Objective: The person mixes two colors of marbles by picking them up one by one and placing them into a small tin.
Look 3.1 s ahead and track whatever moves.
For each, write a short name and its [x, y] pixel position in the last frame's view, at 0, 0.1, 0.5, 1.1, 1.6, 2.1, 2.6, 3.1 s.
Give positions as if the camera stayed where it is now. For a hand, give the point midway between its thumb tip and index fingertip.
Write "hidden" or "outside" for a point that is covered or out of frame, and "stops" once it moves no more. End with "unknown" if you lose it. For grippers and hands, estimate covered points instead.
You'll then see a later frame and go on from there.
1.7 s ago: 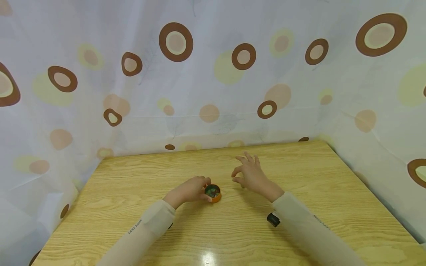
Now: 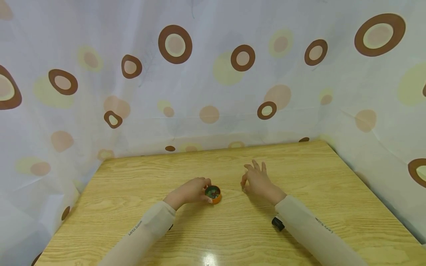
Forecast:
small glass marble: [243, 188] [243, 188] [237, 182] [222, 185] [216, 191] hidden hidden hidden
right hand: [247, 187] [247, 187] [241, 182] [226, 184] [220, 189] [228, 180] [242, 181] [244, 185]

